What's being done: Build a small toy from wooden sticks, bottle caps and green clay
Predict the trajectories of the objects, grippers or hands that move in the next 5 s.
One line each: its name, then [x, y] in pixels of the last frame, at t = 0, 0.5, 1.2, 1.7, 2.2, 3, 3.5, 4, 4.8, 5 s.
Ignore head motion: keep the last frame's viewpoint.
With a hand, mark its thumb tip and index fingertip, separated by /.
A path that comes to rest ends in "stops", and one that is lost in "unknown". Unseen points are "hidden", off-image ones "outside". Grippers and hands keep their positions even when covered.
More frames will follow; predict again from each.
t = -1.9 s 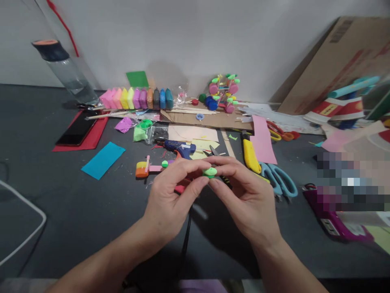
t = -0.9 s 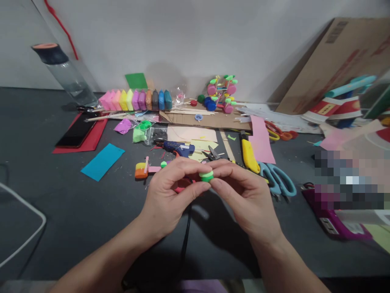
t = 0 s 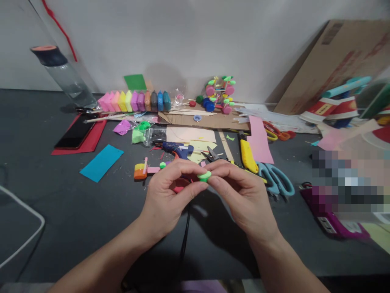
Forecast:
green bottle cap with green clay: [205, 177] [203, 174] [204, 177] [203, 176] [202, 175] [202, 178] [202, 175] [203, 175] [198, 172] [199, 174]
left hand: [208, 182]/[207, 175] [205, 173]/[204, 171] [206, 172]/[205, 174] [206, 172]/[203, 170] [207, 173]/[204, 174] [204, 172]/[203, 174] [205, 173]/[203, 172] [204, 170]/[203, 170] [204, 170]/[198, 169] [203, 168]/[199, 170]
right hand: [207, 177]/[206, 184] [205, 177]/[202, 180] [199, 183]/[204, 184] [203, 177]/[203, 175] [201, 176]/[202, 177] [201, 174]/[201, 175] [202, 172]/[203, 175] [204, 171]/[204, 175] [203, 174]/[200, 165] [203, 178]/[197, 167]

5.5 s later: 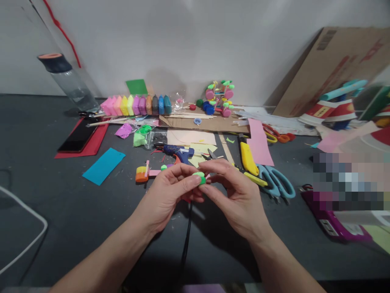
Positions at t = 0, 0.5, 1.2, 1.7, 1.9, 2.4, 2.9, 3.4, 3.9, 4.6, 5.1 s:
right hand: [200, 184]/[195, 168] [196, 184]/[193, 171] [196, 184]/[194, 170] [197, 185]/[193, 175] [196, 186]/[193, 175] [203, 180]/[203, 181] [203, 175]/[202, 180] [204, 173]/[204, 181] [200, 176]/[201, 182] stops

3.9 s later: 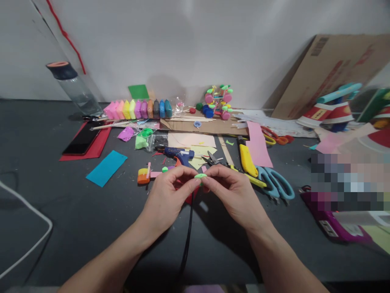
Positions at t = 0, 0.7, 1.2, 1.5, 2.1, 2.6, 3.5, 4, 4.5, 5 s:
left hand: [203, 177]/[204, 180] [203, 175]/[200, 178] [204, 180]/[202, 183] [202, 179]/[201, 183] [201, 172]/[199, 175] [203, 174]/[202, 177] [196, 180]/[205, 177] [194, 181]/[201, 170] [195, 181]/[199, 173] [198, 178]/[196, 179]
right hand: [200, 177]/[201, 183] [201, 176]/[201, 182] [201, 176]/[202, 183] [201, 176]/[200, 180] [200, 178]/[199, 181] [202, 177]/[201, 179] [198, 181]/[198, 184] [194, 177]/[193, 179] [194, 176]/[192, 175] [196, 173]/[194, 173]

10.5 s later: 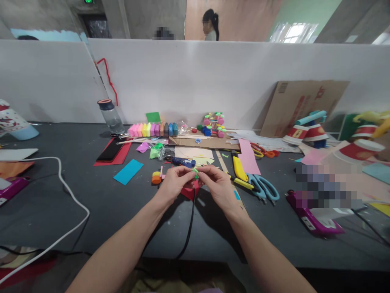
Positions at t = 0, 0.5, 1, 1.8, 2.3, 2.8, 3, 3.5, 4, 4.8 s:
green bottle cap with green clay: [196, 174] [196, 171] [196, 172] [191, 169] [202, 181] [211, 194] [209, 192] [207, 189] [202, 184] [202, 178]
yellow utility knife: [238, 167] [238, 167] [238, 167] [238, 167] [238, 167] [238, 167] [238, 167] [238, 167] [238, 167] [232, 150]
left hand: [196, 168]/[196, 174] [194, 167]/[194, 171] [194, 167]/[195, 172] [196, 166]/[191, 169] [209, 178]/[204, 183] [218, 194]/[213, 198] [216, 192]/[212, 195] [213, 185]/[210, 192] [208, 178]/[206, 185] [204, 174]/[203, 176]
right hand: [197, 171]/[195, 170] [194, 173]/[193, 174] [194, 173]/[192, 175] [216, 166]/[218, 165] [236, 165]/[239, 162] [213, 174]/[215, 180] [214, 174]/[215, 181] [216, 176]/[217, 182] [251, 160]/[251, 165] [240, 161]/[242, 162]

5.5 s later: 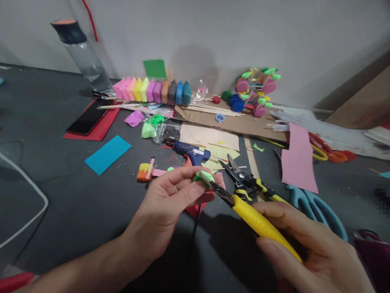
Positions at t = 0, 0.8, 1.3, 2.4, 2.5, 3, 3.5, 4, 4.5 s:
green bottle cap with green clay: [204, 178] [200, 176] [201, 175] [198, 174] [201, 172] [198, 174] [223, 210] [230, 225] [224, 214]
yellow utility knife: [251, 216] [248, 212] [245, 209] [244, 209] [245, 207] [243, 206] [269, 208] [271, 209] [284, 206]
left hand: [212, 178]/[215, 175] [202, 171]/[206, 168] [203, 171]/[208, 168] [200, 170]/[201, 166] [200, 170]/[199, 166] [201, 172]/[198, 171] [230, 208]/[224, 201] [238, 226]/[231, 222] [235, 216]/[224, 209]
right hand: [257, 234]/[248, 213] [252, 222]/[249, 211] [248, 219]/[243, 210] [243, 216]/[237, 209] [244, 216]/[238, 209] [246, 216]/[239, 212] [239, 219]/[237, 211] [241, 221]/[238, 223] [243, 215]/[244, 218]

